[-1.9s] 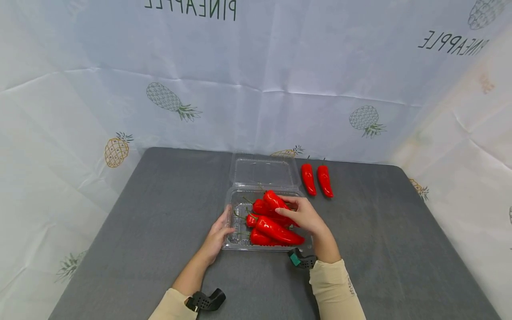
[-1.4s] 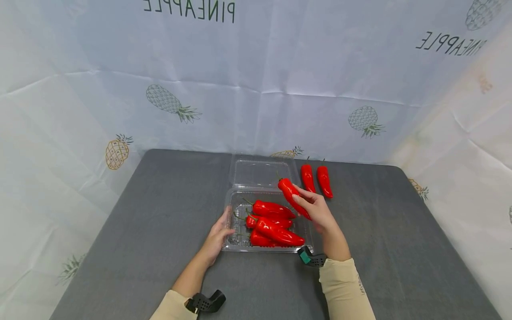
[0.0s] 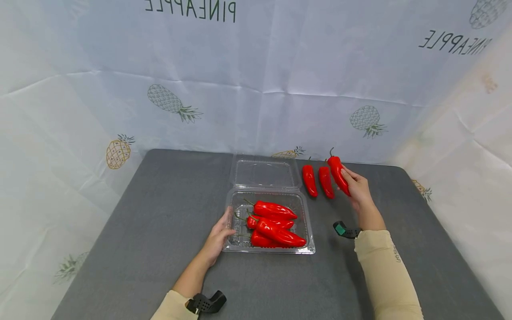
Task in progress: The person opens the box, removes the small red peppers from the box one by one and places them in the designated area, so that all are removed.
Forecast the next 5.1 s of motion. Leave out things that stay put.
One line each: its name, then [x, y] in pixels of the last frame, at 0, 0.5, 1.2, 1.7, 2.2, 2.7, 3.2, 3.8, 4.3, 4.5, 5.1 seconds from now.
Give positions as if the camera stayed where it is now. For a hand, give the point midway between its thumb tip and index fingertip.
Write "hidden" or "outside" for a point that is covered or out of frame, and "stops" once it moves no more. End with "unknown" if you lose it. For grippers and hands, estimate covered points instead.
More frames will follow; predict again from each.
right hand: [345, 168] [352, 168] [352, 171] [351, 172] [350, 177] [350, 177] [351, 176] [351, 168] [339, 173] [335, 177] [319, 194]

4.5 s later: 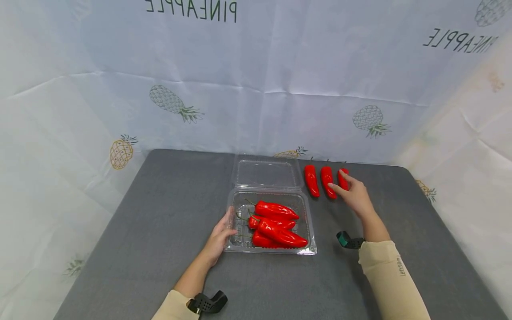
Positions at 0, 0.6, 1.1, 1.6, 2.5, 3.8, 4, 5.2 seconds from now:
red pepper: [279, 234] [279, 234] [279, 234] [279, 234] [277, 230] [284, 221] [286, 218] [335, 190]
right hand: [337, 177] [320, 195] [304, 208] [286, 217] [272, 230] [280, 217] [283, 213] [342, 183]

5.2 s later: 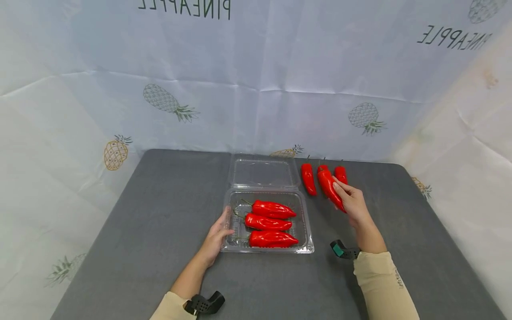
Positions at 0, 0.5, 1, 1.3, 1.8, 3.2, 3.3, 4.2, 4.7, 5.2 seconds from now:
red pepper: [330, 188] [349, 179] [356, 176] [360, 174] [361, 178] [357, 180] stops
right hand: [337, 181] [357, 172] unknown

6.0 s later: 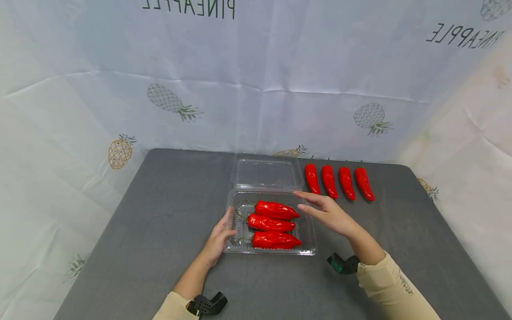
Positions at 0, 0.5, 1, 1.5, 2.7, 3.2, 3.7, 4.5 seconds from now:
red pepper: [275, 240] [275, 240] [275, 240] [272, 243] [269, 243] [268, 242] [271, 240] [283, 233]
right hand: [297, 203] [277, 220] [269, 237] [267, 242] [260, 240] [255, 240] [260, 236] [277, 227]

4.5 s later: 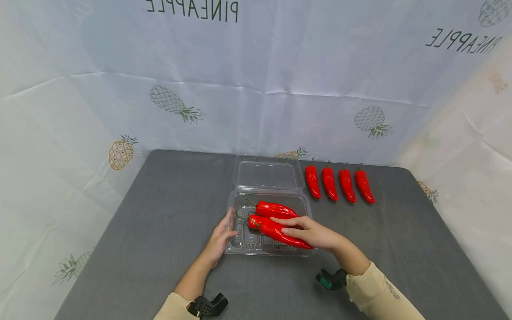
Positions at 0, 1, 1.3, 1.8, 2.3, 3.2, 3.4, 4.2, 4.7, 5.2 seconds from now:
red pepper: [284, 234] [312, 229] [321, 225] [323, 223] [324, 227] [323, 231] [323, 232] [326, 240] stops
right hand: [278, 228] [312, 220] [323, 213] [327, 212] [330, 218] [330, 225] [330, 224] [322, 208] [293, 211] [275, 222]

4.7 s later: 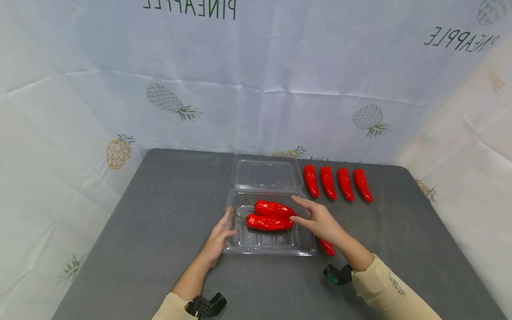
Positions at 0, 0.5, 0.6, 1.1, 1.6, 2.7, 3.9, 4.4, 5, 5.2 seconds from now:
red pepper: [269, 223] [269, 223] [269, 223] [263, 224] [263, 228] [265, 222] [317, 214] [339, 223] [345, 229] [343, 231]
right hand: [292, 210] [274, 222] [271, 223] [262, 225] [261, 232] [258, 224] [312, 205] [339, 211] [351, 219] [350, 221]

